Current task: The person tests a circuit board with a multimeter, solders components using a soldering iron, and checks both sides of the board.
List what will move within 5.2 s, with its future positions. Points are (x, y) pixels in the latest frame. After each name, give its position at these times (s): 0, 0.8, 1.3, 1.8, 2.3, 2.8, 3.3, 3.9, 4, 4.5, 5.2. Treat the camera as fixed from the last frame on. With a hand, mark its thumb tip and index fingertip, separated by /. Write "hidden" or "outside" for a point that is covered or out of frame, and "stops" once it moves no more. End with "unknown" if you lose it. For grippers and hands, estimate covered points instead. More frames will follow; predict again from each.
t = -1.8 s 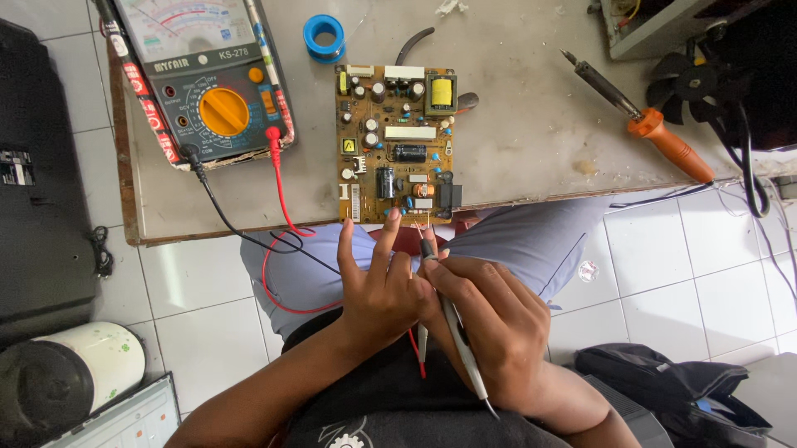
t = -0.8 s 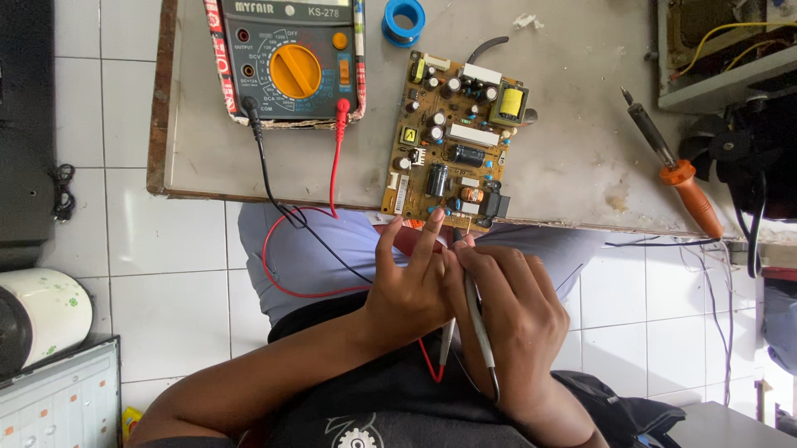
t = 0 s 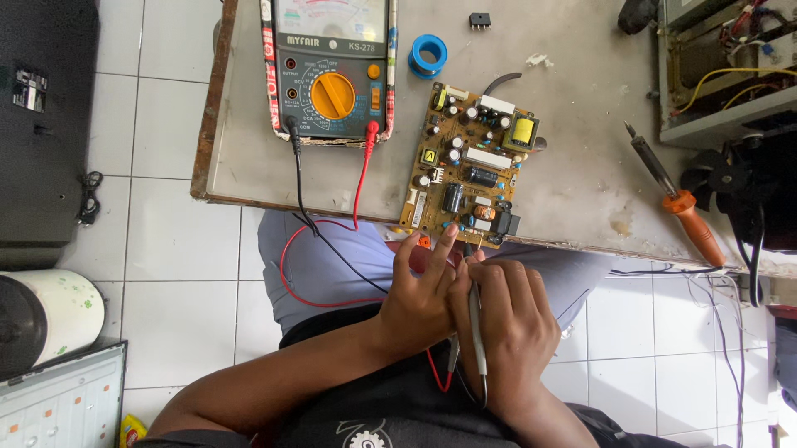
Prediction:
red-tipped multimeter probe: (456, 331) (451, 323) (430, 203) (411, 185) (409, 182) (385, 208) (376, 203) (363, 183) (356, 189) (353, 178) (360, 180)
black-tipped multimeter probe: (476, 320) (626, 259) (623, 180) (566, 239) (595, 211) (588, 210) (606, 187) (547, 140) (542, 141) (518, 152) (487, 154)
left hand: (475, 281)/(480, 256) (489, 284)/(491, 270) (456, 200)/(467, 146) (441, 165)/(446, 148) (443, 162)/(442, 127) (418, 181)/(422, 156) (412, 181)/(421, 165) (407, 162)/(411, 151) (402, 157)/(408, 158) stops
right hand: (468, 264)/(470, 281) (600, 219)/(610, 216) (602, 184)/(564, 176) (549, 234)/(520, 213) (566, 207)/(549, 196) (549, 201)/(545, 194) (557, 175)/(545, 174) (483, 141)/(481, 140) (479, 137)/(479, 143) (458, 145)/(466, 153) (442, 148)/(449, 160)

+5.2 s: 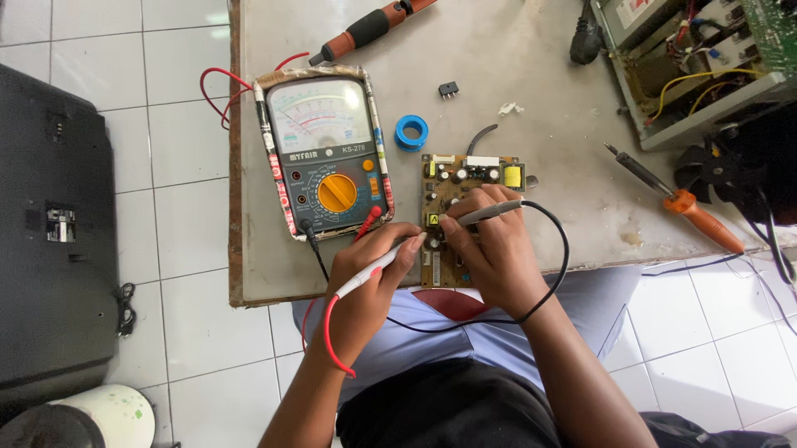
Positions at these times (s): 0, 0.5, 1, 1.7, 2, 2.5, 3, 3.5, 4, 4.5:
red-tipped multimeter probe: (377, 264) (377, 266) (373, 264) (397, 286) (401, 284) (413, 261) (422, 250) (425, 245) (435, 237) (450, 240)
black-tipped multimeter probe: (486, 213) (491, 210) (502, 203) (505, 206) (513, 208) (531, 181) stops
left hand: (415, 239)/(421, 234) (412, 243)/(419, 236) (413, 240)/(419, 235) (443, 257)/(433, 235) (449, 259)/(433, 233) (454, 241)/(429, 223) (461, 228)/(428, 216) (465, 226)/(430, 215) (469, 217)/(436, 211) (479, 216)/(440, 215)
right hand: (444, 217)/(453, 224) (447, 217)/(454, 225) (455, 211)/(457, 219) (457, 209)/(460, 212) (463, 209)/(464, 212) (477, 184)/(472, 188) (484, 185)/(478, 187) (485, 187)/(481, 188) (484, 189)/(477, 191) (485, 192)/(477, 193)

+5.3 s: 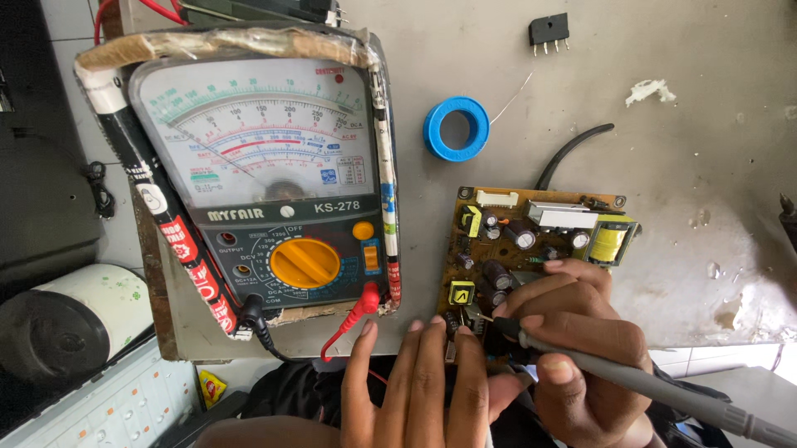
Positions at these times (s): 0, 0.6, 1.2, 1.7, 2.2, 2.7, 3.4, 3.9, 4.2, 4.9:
red-tipped multimeter probe: (479, 417) hidden hidden (453, 389) hidden hidden hidden (455, 423) (430, 431) (440, 397)
black-tipped multimeter probe: (635, 378) (625, 376) (608, 377) (603, 376) (584, 388) (577, 358) (613, 343) (712, 440) outside (571, 388)
left hand: (523, 390)/(467, 342) (518, 381)/(467, 338) (508, 377)/(464, 334) (499, 381)/(463, 335) (491, 367)/(453, 334) (492, 378)/(457, 330) (509, 377)/(457, 336) (513, 405)/(501, 384) (472, 409)/(459, 360) (465, 371)/(471, 337)
right hand: (560, 359)/(549, 332) (557, 358)/(551, 333) (546, 357)/(541, 335) (538, 351)/(538, 326) (541, 378)/(550, 349) (547, 365)/(561, 325) (609, 366)/(613, 323) (697, 445)/outside outside (537, 371)/(540, 372)

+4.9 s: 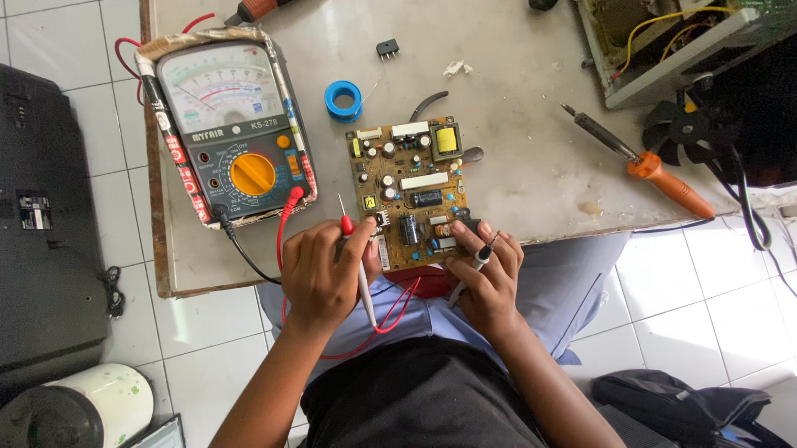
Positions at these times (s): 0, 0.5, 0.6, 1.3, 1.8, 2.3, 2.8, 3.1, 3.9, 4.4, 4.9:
brown circuit board: (411, 193) (412, 197) (413, 198) (414, 199) (415, 200) (428, 214) stops
red-tipped multimeter probe: (360, 273) (360, 275) (361, 276) (361, 277) (363, 279) (370, 284) (349, 276) (327, 251) (318, 251) (319, 252) (325, 255)
black-tipped multimeter probe: (472, 271) (476, 280) (476, 281) (476, 284) (475, 292) (475, 314) (567, 296) (562, 266) (469, 176) (471, 151) (459, 127)
left hand: (373, 246)/(373, 221) (371, 255)/(377, 233) (371, 253)/(376, 236) (370, 258)/(381, 244) (378, 271)/(380, 251) (385, 259)/(390, 254) (377, 237)/(373, 217) (367, 219)/(370, 217) (363, 221)/(367, 217) (361, 221)/(367, 222) (369, 223)/(374, 220)
right hand: (445, 264)/(447, 264) (442, 267)/(448, 278) (441, 267)/(448, 279) (443, 271)/(450, 282) (443, 270)/(452, 287) (445, 288)/(449, 310) (565, 327)/(551, 277) (578, 273)/(542, 219) (415, 171)/(423, 157) (419, 159)/(426, 139) (409, 150)/(418, 161)

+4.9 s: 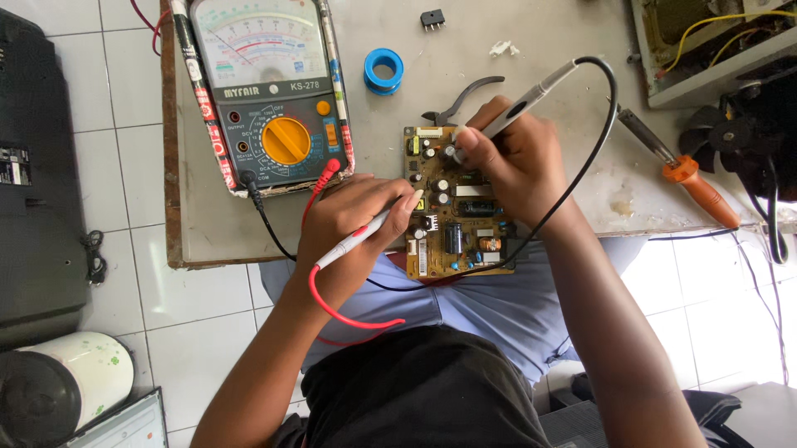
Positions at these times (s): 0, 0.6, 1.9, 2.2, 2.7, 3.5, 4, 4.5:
black-tipped multimeter probe: (517, 108) (513, 122) (520, 195) (507, 199) (495, 207) (512, 201) (534, 189) (533, 183)
right hand: (461, 128)/(464, 141) (460, 129)/(463, 148) (465, 204)/(456, 190) (452, 207)/(448, 191) (444, 209)/(445, 195) (453, 207)/(449, 191) (481, 191)/(468, 176) (480, 185)/(468, 172)

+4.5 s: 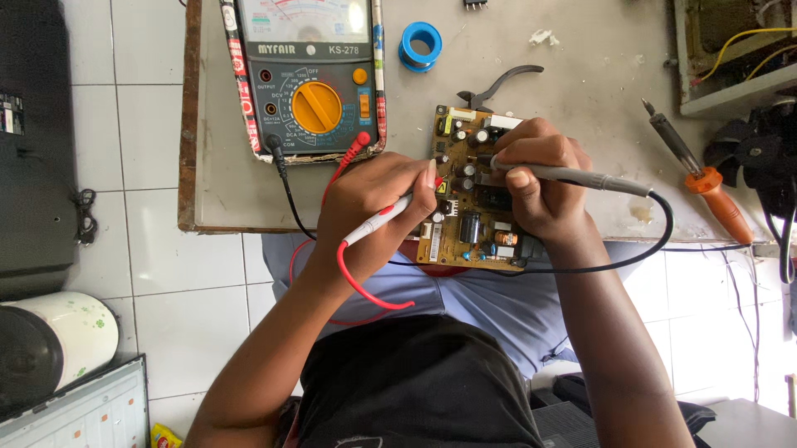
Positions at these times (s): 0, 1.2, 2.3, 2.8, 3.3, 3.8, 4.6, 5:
black-tipped multimeter probe: (569, 175) (572, 142) (558, 162) (573, 156) (566, 148) (556, 143) stops
right hand: (515, 173)/(500, 159) (512, 141)/(500, 149) (500, 162)/(486, 161) (523, 157)/(505, 153) (511, 147)/(501, 149) (499, 139)/(494, 151) stops

